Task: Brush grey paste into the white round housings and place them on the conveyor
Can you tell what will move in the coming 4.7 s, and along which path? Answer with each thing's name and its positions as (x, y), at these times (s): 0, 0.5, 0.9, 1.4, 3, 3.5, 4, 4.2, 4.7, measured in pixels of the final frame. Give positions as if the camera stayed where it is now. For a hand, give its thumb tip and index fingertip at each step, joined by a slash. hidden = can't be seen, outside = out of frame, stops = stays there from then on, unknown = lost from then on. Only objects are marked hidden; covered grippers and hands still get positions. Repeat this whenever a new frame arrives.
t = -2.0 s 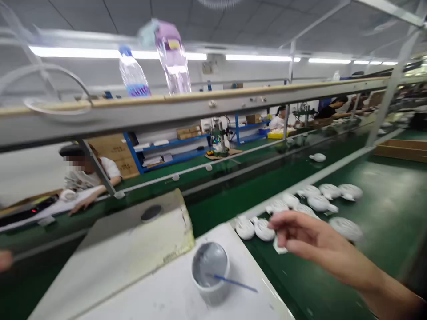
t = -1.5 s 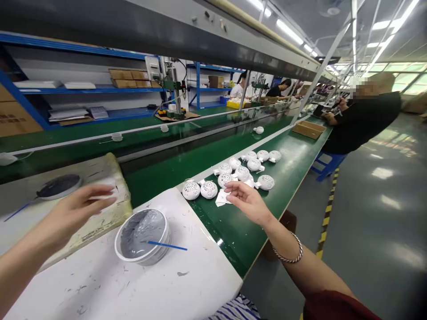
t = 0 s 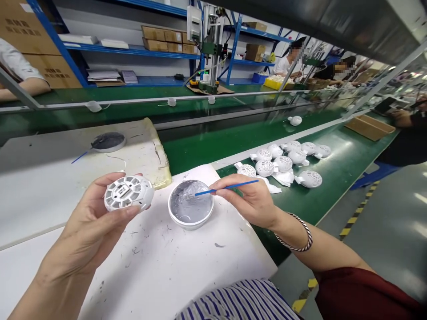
blue paintbrush: (223, 188) (203, 196) (203, 192) (212, 176) (224, 199) (399, 177) (423, 191) outside (334, 173)
white round housing: (128, 195) (127, 208) (116, 209) (122, 207) (140, 226) hidden hidden hidden hidden
white round housing: (247, 172) (247, 172) (247, 172) (247, 172) (247, 172) (247, 172) (247, 172) (251, 174) (166, 141)
left hand: (140, 203)/(124, 175) (140, 207)/(129, 186) (95, 187)/(118, 184) (99, 183)/(121, 185) (149, 216)/(145, 198) unknown
right hand: (218, 195)/(211, 192) (203, 201)/(196, 199) (203, 191)/(199, 194) (220, 167)/(220, 169) (220, 201)/(215, 200) (388, 171)/(401, 167) (419, 188)/outside outside (329, 175)/(338, 171)

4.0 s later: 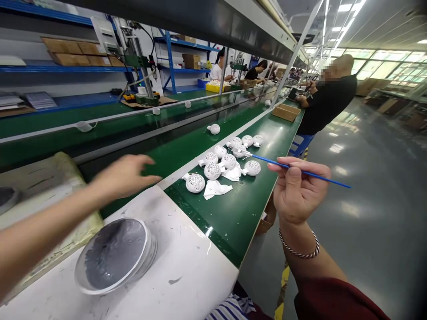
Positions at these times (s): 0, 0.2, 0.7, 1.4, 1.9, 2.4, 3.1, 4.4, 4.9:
blue paintbrush: (295, 170) (304, 169) (239, 173) (105, 243) (111, 227) (134, 201) (48, 236) (158, 188) (243, 176)
white round housing: (195, 183) (200, 182) (32, 198) outside outside outside outside outside hidden
left hand: (179, 168)/(174, 167) (206, 181)/(201, 175) (62, 201)/(31, 185) outside outside outside outside/(8, 278) outside unknown
right hand: (293, 167)/(298, 164) (302, 167)/(308, 164) (238, 174)/(239, 171) (94, 255)/(93, 256) (105, 228)/(107, 230) (142, 188)/(147, 190) (57, 210)/(77, 209) (163, 181)/(157, 180) (238, 175)/(230, 169)

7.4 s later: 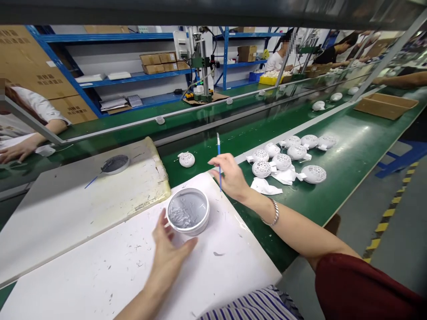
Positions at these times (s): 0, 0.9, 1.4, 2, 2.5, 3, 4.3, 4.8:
blue paintbrush: (220, 163) (276, 172) (220, 188) (209, 196) (212, 186) (203, 180) (190, 213) (312, 171)
white round housing: (187, 159) (152, 159) (120, 213) (117, 223) (121, 221) (121, 227) (117, 241) hidden
left hand: (189, 234)/(162, 209) (150, 159)/(152, 154) (126, 214)/(125, 192) (110, 210)/(125, 198) (112, 211)/(123, 200) (118, 212)/(131, 202) (136, 232)/(142, 208) unknown
right hand: (213, 170)/(209, 164) (266, 173)/(259, 163) (219, 188)/(214, 186) (207, 200)/(201, 200) (217, 181)/(219, 180) (213, 172)/(216, 175) (192, 215)/(182, 215) (310, 173)/(292, 168)

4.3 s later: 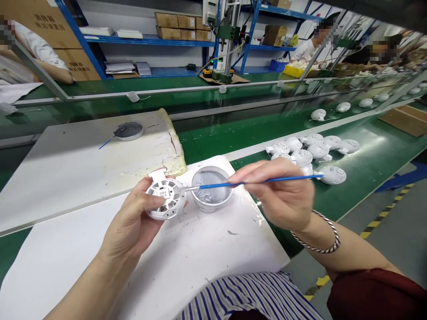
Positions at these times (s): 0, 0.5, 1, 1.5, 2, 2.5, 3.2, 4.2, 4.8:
blue paintbrush: (252, 182) (354, 168) (367, 165) (413, 184) (317, 164) (246, 167) (237, 161) (202, 135) (222, 162)
white round housing: (281, 158) (281, 158) (281, 158) (278, 144) (175, 163) (157, 175) (156, 177) (165, 188) (166, 190)
right hand: (247, 186)/(250, 181) (351, 169)/(330, 162) (352, 162)/(358, 148) (392, 178)/(411, 160) (300, 164)/(298, 155) (241, 169)/(230, 171) (241, 156)/(238, 158) (220, 121)/(219, 124) (225, 158)/(221, 159)

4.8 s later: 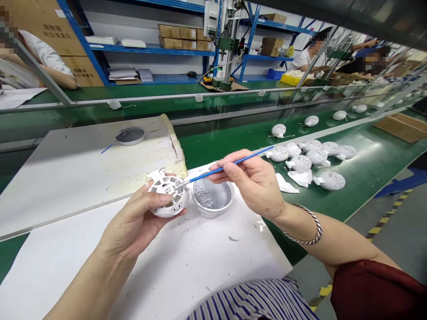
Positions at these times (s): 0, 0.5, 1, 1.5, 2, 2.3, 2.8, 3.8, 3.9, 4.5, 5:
blue paintbrush: (223, 168) (322, 149) (397, 172) (423, 178) outside outside (391, 175) (239, 178) (239, 176) (233, 163) (212, 135)
white round housing: (167, 196) (158, 189) (145, 183) hidden hidden hidden hidden hidden hidden hidden hidden
white round housing: (278, 131) (278, 131) (278, 131) (278, 131) (278, 131) (303, 125) (267, 109) (159, 171) (160, 172) (165, 174) (169, 186)
left hand: (174, 194)/(171, 177) (164, 190)/(159, 172) (152, 179)/(145, 166) unknown
right hand: (227, 164)/(223, 166) (325, 147)/(318, 142) (390, 168)/(393, 164) outside outside outside (391, 173)/(390, 171) (235, 182)/(226, 184) (234, 179)/(226, 181) (242, 156)/(243, 160) (229, 124)/(226, 127)

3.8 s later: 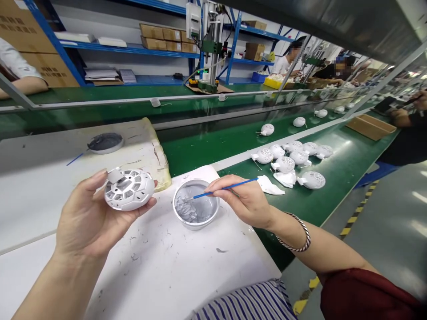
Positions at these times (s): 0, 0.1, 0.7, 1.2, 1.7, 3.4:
blue paintbrush: (222, 188) (221, 186) (217, 170) (188, 145) (196, 173) (411, 200)
white round housing: (129, 188) (130, 188) (135, 192) (141, 206) (138, 213) hidden
left hand: (114, 171)/(125, 171) (114, 171)/(124, 170) (122, 173)/(133, 170) (137, 183)/(151, 179) (145, 199)/(154, 188) unknown
right hand: (217, 194)/(208, 196) (216, 190)/(208, 192) (226, 162)/(227, 167) (206, 132)/(203, 136) (202, 164)/(200, 167) (426, 202)/(419, 199)

